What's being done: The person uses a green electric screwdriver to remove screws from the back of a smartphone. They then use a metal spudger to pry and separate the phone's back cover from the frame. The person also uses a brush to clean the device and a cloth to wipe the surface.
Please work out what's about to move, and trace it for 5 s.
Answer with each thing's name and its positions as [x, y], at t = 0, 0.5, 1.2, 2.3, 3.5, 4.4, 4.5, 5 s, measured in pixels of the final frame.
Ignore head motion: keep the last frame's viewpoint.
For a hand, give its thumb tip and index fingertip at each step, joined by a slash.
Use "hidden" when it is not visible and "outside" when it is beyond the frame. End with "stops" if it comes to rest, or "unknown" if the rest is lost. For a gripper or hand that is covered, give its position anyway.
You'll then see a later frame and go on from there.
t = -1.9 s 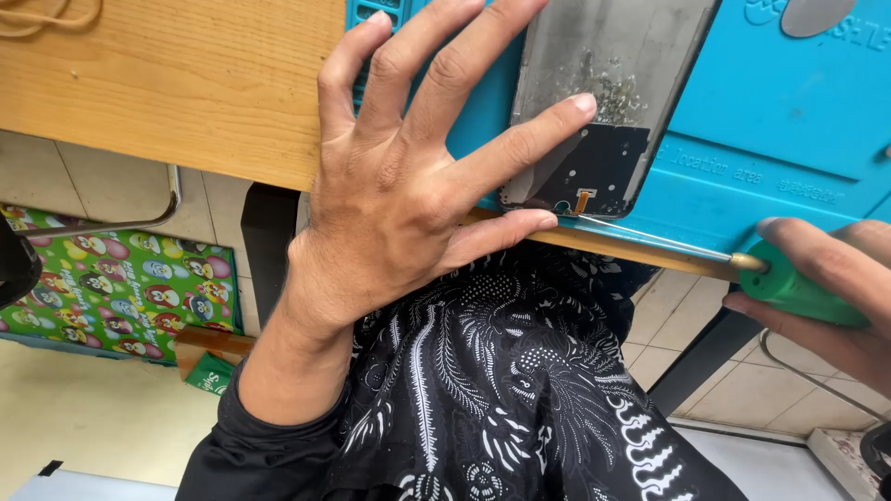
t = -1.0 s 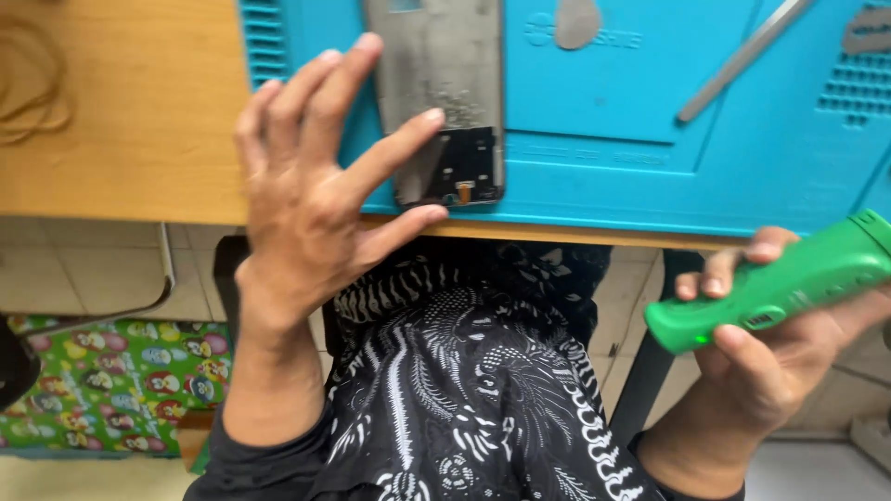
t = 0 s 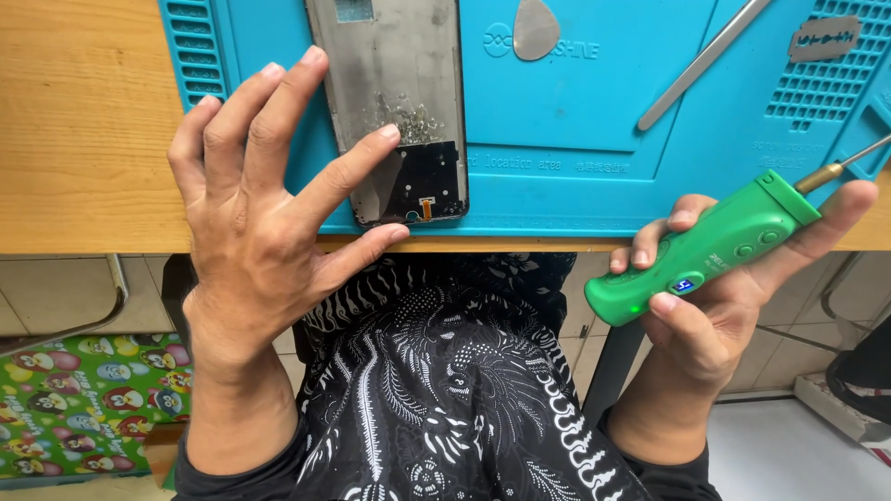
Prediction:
green electric rotary tool: [707, 246] [711, 240] [709, 240] [705, 240] [677, 223] [639, 228] [637, 229] [626, 250]
gray smartphone frame: [393, 86] [394, 86] [394, 87] [392, 77] [354, 72] [370, 79] stops
left hand: [411, 228]/[392, 127] [412, 225]/[393, 125] [415, 222]/[394, 124] [416, 224]/[392, 124] [346, 223]/[357, 109] [371, 221]/[368, 114] stops
right hand: [657, 285]/[847, 205] [661, 278]/[851, 194] [658, 288]/[840, 189] [658, 284]/[841, 191] [647, 261]/[630, 177] [611, 261]/[612, 194] [608, 262]/[611, 194] [594, 278]/[598, 211]

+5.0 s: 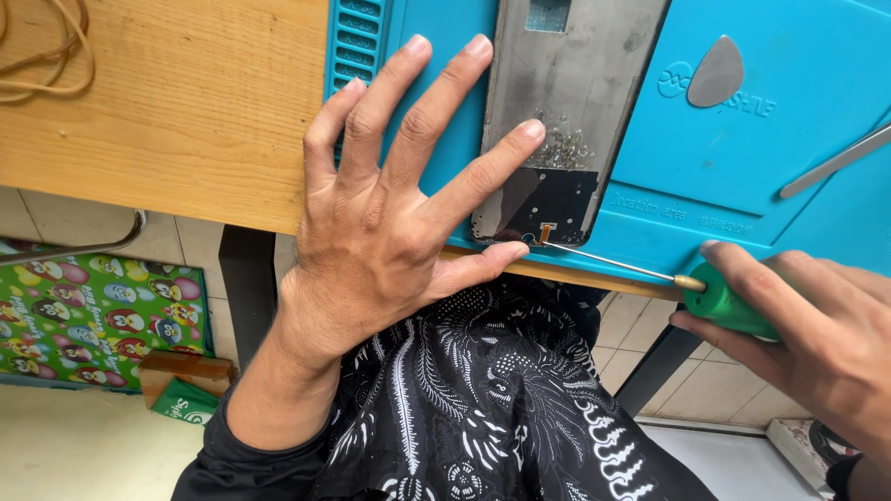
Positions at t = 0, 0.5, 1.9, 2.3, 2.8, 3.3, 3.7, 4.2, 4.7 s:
green electric rotary tool: [732, 302] [709, 327] [678, 324] [680, 322] [722, 288] stops
gray smartphone frame: [565, 95] [568, 99] [569, 118] stops
left hand: [533, 254]/[538, 122] [539, 256]/[546, 121] [513, 259]/[542, 124] [512, 264]/[543, 126] [516, 262]/[540, 127] [519, 263]/[542, 129] stops
right hand: [686, 322]/[710, 256] [661, 337]/[696, 280] [634, 337]/[664, 269] [637, 335]/[669, 265] [682, 312]/[701, 227] stops

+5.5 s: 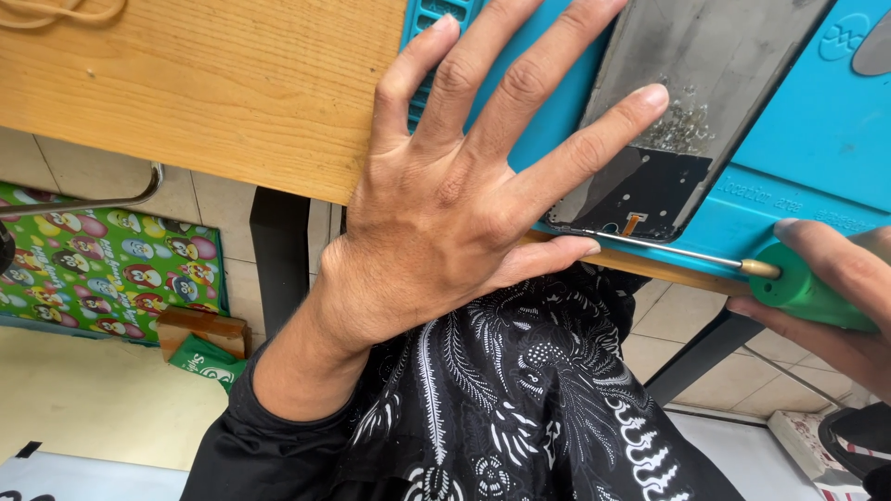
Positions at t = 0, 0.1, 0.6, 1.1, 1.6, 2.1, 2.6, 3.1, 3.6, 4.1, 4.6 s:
green electric rotary tool: [805, 289] [804, 289] [804, 289] [803, 289] [801, 290] [797, 289] [774, 289] [766, 288] [765, 286] [768, 284] [775, 286]
left hand: [589, 256]/[661, 93] [586, 257]/[660, 93] [588, 258]/[661, 93] [588, 257]/[660, 93] [588, 255]/[660, 93] [592, 257]/[660, 94] [600, 250]/[661, 92] [601, 244]/[660, 93] [611, 241]/[661, 93] [595, 249]/[663, 92] [592, 257]/[661, 92]
right hand: [754, 313]/[784, 222] [755, 314]/[785, 220] [755, 311]/[783, 221] [754, 311]/[783, 221] [749, 314]/[776, 222] [743, 315]/[773, 222] [726, 310]/[758, 225] [723, 308]/[755, 221] [721, 306]/[751, 228] [724, 306]/[751, 227] [729, 307]/[759, 228]

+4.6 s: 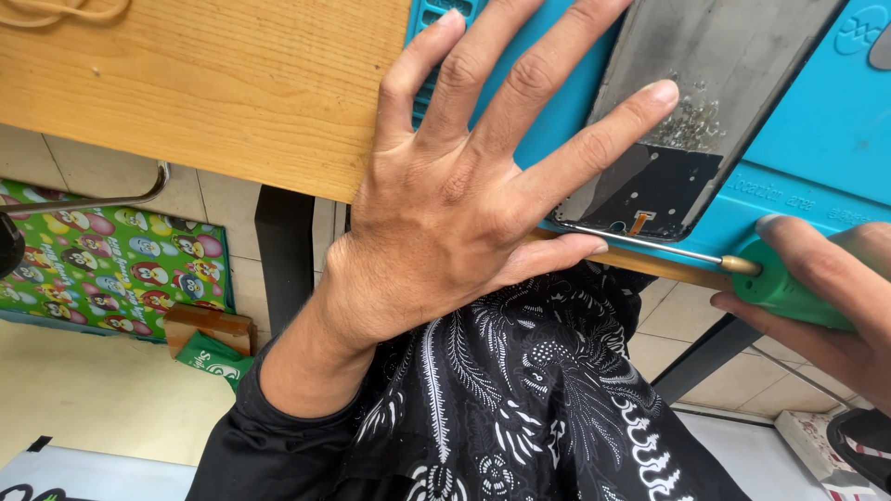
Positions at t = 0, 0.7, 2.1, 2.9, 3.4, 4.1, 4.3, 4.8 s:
green electric rotary tool: [785, 285] [800, 291] [845, 318] outside [831, 296] [828, 291] [824, 288] [811, 287]
gray smartphone frame: [699, 81] [698, 83] [741, 69] [741, 69] [741, 47] [715, 53] [722, 58] [720, 63]
left hand: [598, 256]/[670, 89] [627, 251]/[668, 90] [690, 356]/[590, 341] [250, 243]/[287, 243] [584, 122]/[615, 125] [611, 117]/[601, 130] [613, 121]/[607, 130] [621, 123]/[612, 126]
right hand: [738, 307]/[769, 227] [746, 315]/[784, 219] [743, 344]/[821, 264] [837, 357]/outside [769, 323]/[816, 236] [771, 316]/[806, 242] [769, 311]/[809, 246] [761, 312]/[806, 247]

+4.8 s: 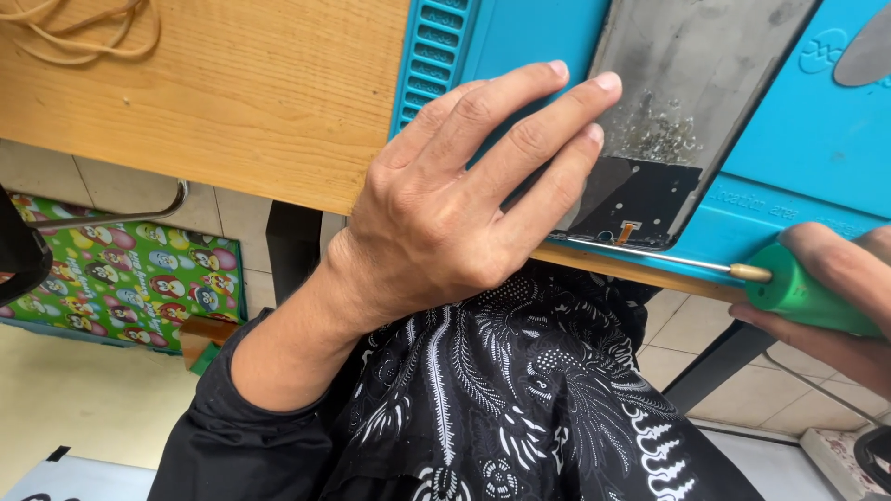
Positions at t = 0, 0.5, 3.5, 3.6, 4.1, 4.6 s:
green electric rotary tool: [803, 294] [790, 291] hidden outside outside outside
gray smartphone frame: [679, 86] [680, 86] [656, 81] stops
left hand: [582, 143]/[579, 145] [580, 139]/[579, 145] [201, 159]/[222, 177] [277, 144]/[269, 154] [295, 158]/[293, 138] [386, 208]/[495, 179]
right hand: [755, 319]/[797, 254] [746, 317]/[773, 245] unknown

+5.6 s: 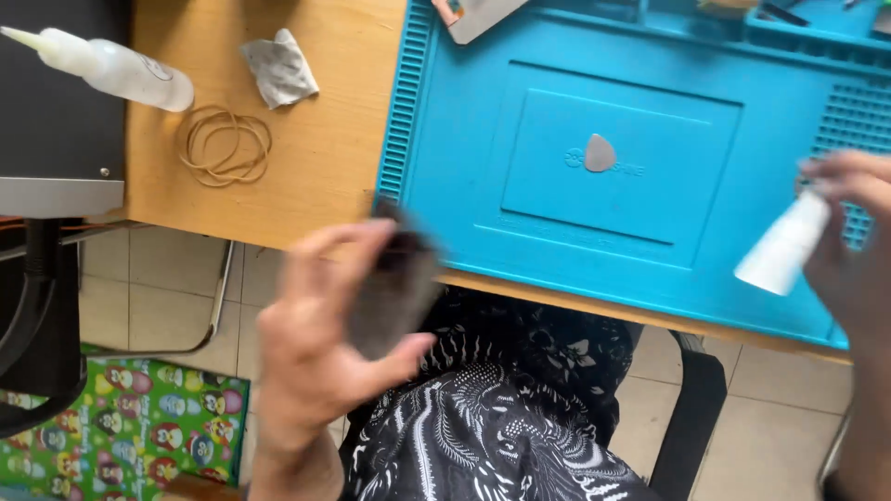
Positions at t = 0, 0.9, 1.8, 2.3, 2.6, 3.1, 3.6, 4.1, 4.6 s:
gray smartphone frame: [394, 285] [526, 236] [535, 310] [539, 285] [540, 271] [549, 256] [550, 255] [549, 259] [555, 264]
long metal scalpel-like spudger: [788, 239] hidden [623, 314] [733, 344] [711, 316] [703, 312] [696, 297] [699, 294] [705, 297]
left hand: [433, 344]/[384, 232] [547, 299]/[552, 224] [531, 273]/[553, 250] [549, 250]/[558, 251] [552, 246]/[556, 251] [553, 241]/[560, 251] [553, 240]/[561, 254] [553, 244]/[560, 255] [559, 248]/[564, 256]

